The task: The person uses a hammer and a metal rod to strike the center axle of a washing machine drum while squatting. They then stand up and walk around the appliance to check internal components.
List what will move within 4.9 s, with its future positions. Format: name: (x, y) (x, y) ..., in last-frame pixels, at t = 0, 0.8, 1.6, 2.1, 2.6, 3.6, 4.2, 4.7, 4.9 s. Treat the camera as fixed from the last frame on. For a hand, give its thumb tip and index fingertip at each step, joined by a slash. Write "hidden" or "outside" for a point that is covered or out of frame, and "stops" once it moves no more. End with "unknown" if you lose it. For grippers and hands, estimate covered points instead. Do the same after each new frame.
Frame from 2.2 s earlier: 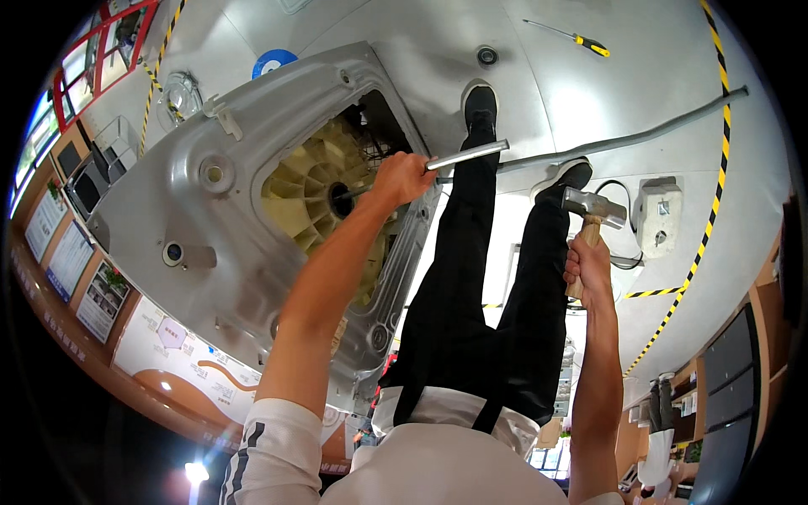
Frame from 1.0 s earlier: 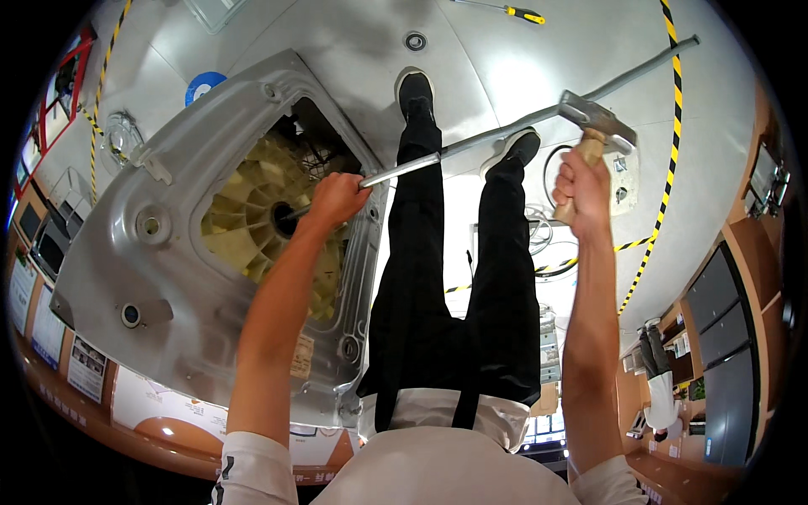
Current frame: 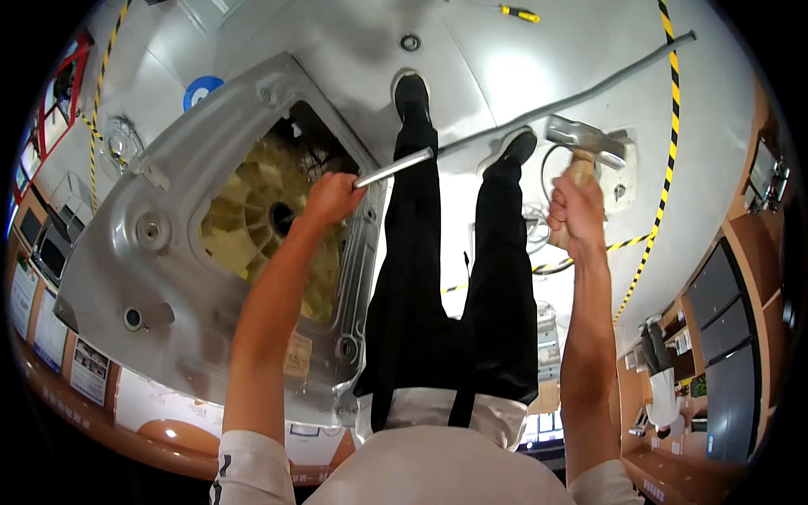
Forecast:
hammer with wooden handle: (581, 165) (538, 182) (575, 157) (579, 137) (584, 148) (527, 187) (615, 171) (583, 188) (548, 183)
right hand: (552, 179)/(561, 186) (519, 198)/(529, 197) (559, 170)/(567, 169) (551, 150)/(556, 157) (552, 160)/(557, 168) (508, 206)/(522, 207) (587, 172)/(592, 177) (557, 195)/(566, 203) (526, 193)/(531, 199)

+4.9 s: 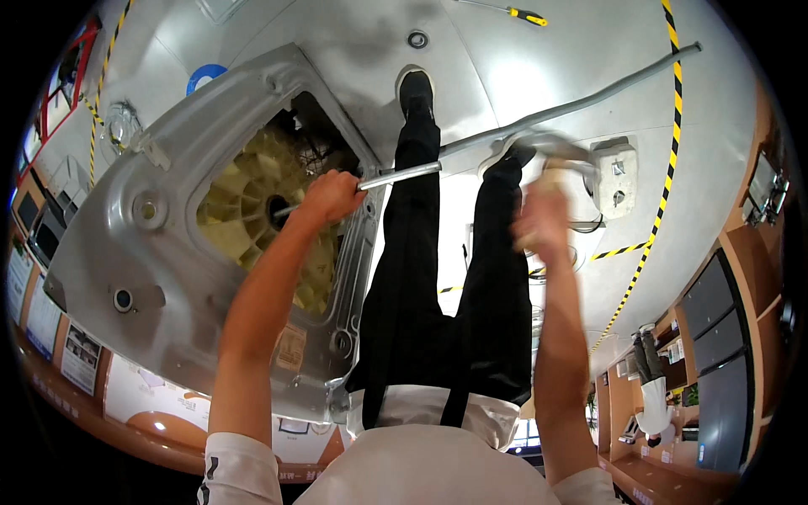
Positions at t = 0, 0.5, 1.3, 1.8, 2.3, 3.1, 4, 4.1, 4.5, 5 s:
hammer with wooden handle: (550, 178) (541, 198) (568, 210) (579, 206) (510, 224) (578, 183) (491, 183) (526, 182) (500, 170) (566, 190)
silver metal rod: (360, 186) (366, 185) (365, 199) (364, 196) (369, 198) (362, 184) (364, 174) (366, 170) stops
left hand: (363, 193)/(354, 192) (370, 195)/(362, 192) (370, 201)/(361, 200) (371, 196)/(358, 200) (372, 203)/(371, 196) (371, 183)/(359, 187) (375, 173)/(362, 178) (376, 168)/(361, 176) (375, 181)/(368, 181) (379, 177)/(366, 180)
right hand: (528, 188)/(533, 194) (521, 212)/(530, 214) (541, 214)/(548, 218) (552, 212)/(555, 219) (492, 238)/(502, 238) (553, 193)/(560, 199) (479, 201)/(485, 199) (509, 199)/(516, 199) (499, 182)/(503, 185) (547, 205)/(555, 207)

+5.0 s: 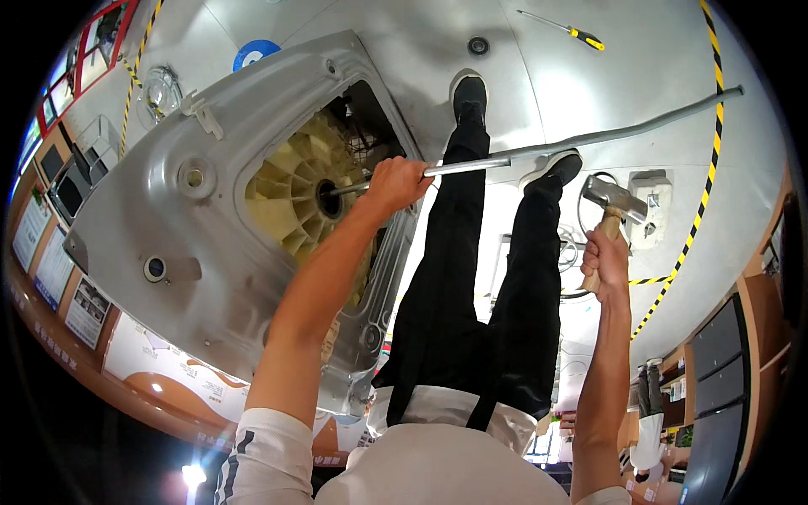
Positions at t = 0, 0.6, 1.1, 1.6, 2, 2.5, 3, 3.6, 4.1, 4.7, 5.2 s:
hammer with wooden handle: (610, 221) (601, 219) (549, 209) (538, 190) (641, 194) (591, 230) (586, 231) (677, 215) (636, 213) (586, 233) (535, 217)
silver metal rod: (423, 173) (411, 182) (411, 185) (410, 171) (412, 175) (422, 176) (417, 185) (416, 183) (419, 184) (418, 183) (414, 191)
left hand: (431, 179)/(418, 181) (422, 180)/(407, 187) (417, 182)/(403, 186) (418, 180)/(404, 184) (414, 180)/(409, 180) (429, 178)/(420, 177) (423, 194)/(413, 194) (419, 191)/(410, 191) (422, 193)/(413, 193) (420, 192)/(410, 191) (417, 199)/(409, 197)
right hand: (590, 232)/(598, 235) (584, 232)/(591, 232) (533, 222)/(542, 221) (525, 211)/(533, 211) (605, 194)/(608, 206) (573, 234)/(581, 240) (580, 237)/(575, 241) (661, 204)/(660, 219) (615, 218)/(619, 223) (568, 244)/(575, 246) (543, 228)/(547, 233)

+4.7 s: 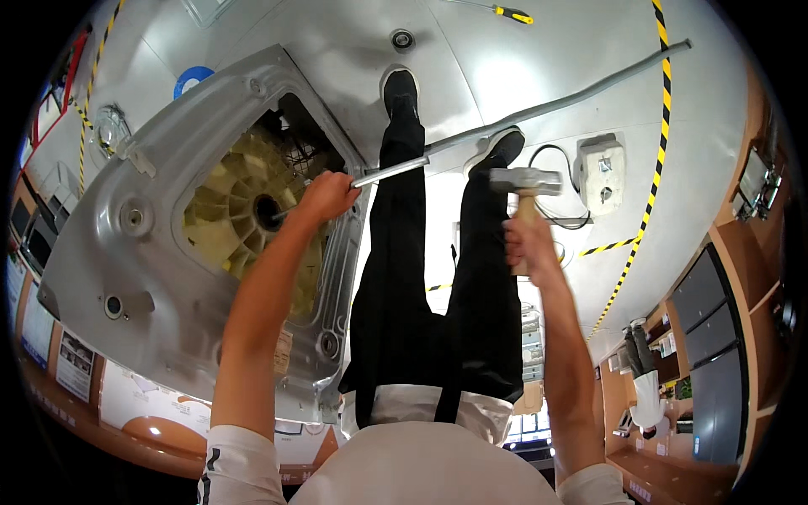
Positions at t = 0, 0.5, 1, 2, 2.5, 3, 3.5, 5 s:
hammer with wooden handle: (526, 206) (470, 198) (570, 214) (623, 191) (590, 196) (504, 203) (528, 215) (504, 208)
silver metal rod: (352, 183) (350, 191) (350, 199) (346, 194) (348, 193) (348, 194) (350, 191) (343, 193)
right hand: (510, 220)/(517, 220) (480, 207)/(485, 212) (552, 227)/(559, 229) (595, 188)/(597, 195) (567, 199)/(573, 206) (486, 226)/(492, 222) (511, 235)/(518, 231) (486, 227)/(499, 228)

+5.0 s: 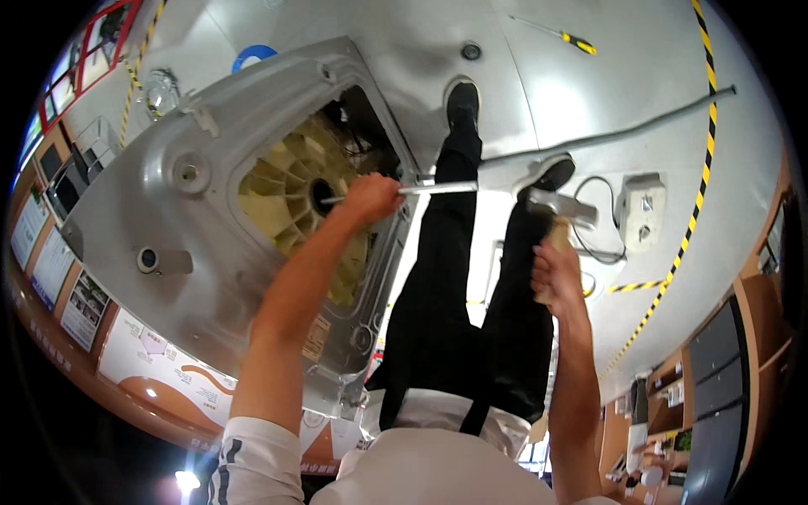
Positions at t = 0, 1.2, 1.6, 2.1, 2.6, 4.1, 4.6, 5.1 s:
hammer with wooden handle: (558, 230) (594, 232) (585, 206) (658, 217) (579, 228) (640, 211) (592, 235) (660, 214)
silver metal rod: (399, 191) (408, 185) (407, 187) (406, 180) (415, 182) (407, 193) (416, 184) (403, 191)
left hand: (400, 198)/(395, 195) (417, 189)/(403, 191) (415, 189)/(402, 192) (415, 182)/(401, 185) (419, 190)/(415, 185) (412, 198)/(401, 198) (421, 193)/(412, 191) (407, 200)/(398, 200)
right hand: (538, 245)/(550, 249) (576, 248)/(582, 247) (563, 217)/(563, 227) (637, 216)/(640, 220) (558, 241)/(565, 245) (614, 216)/(615, 224) (575, 249)/(582, 251) (640, 221)/(646, 222)

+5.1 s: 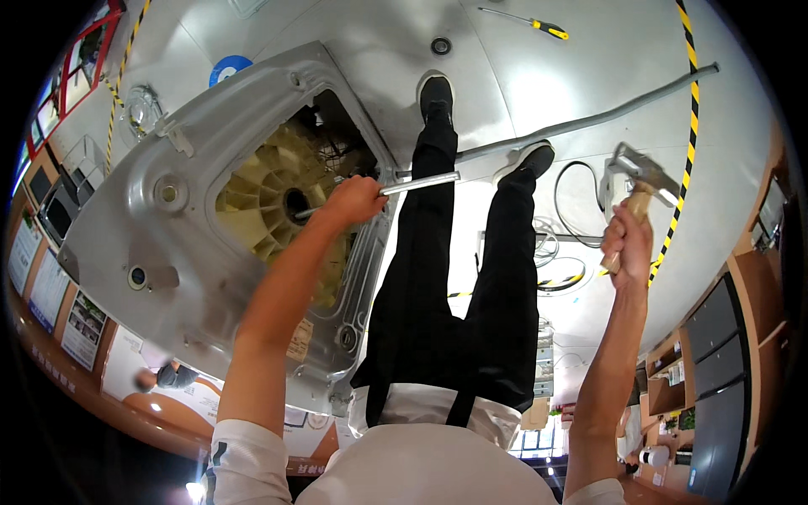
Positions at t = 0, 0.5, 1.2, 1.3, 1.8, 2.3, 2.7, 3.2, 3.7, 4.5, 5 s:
hammer with wooden handle: (638, 198) (544, 210) (548, 215) (566, 219) (597, 216) (494, 197) (624, 201) (543, 214) (574, 229) (549, 203) (490, 196)
left hand: (383, 199)/(375, 200) (379, 204)/(372, 201) (382, 209)/(377, 206) (381, 199)/(376, 196) (386, 193)/(377, 193) (381, 189)/(369, 192) (381, 183)/(371, 185) (395, 200)/(387, 196) (394, 196)/(389, 193) (390, 184)/(380, 184) (388, 198)/(379, 196)
right hand: (617, 207)/(623, 207) (523, 227)/(531, 230) (527, 230)/(538, 232) (546, 231)/(553, 233) (579, 233)/(585, 230) (474, 219)/(481, 217) (599, 204)/(602, 213) (521, 233)/(529, 232) (557, 243)/(563, 241) (532, 221)/(540, 224) (472, 215)/(481, 214)

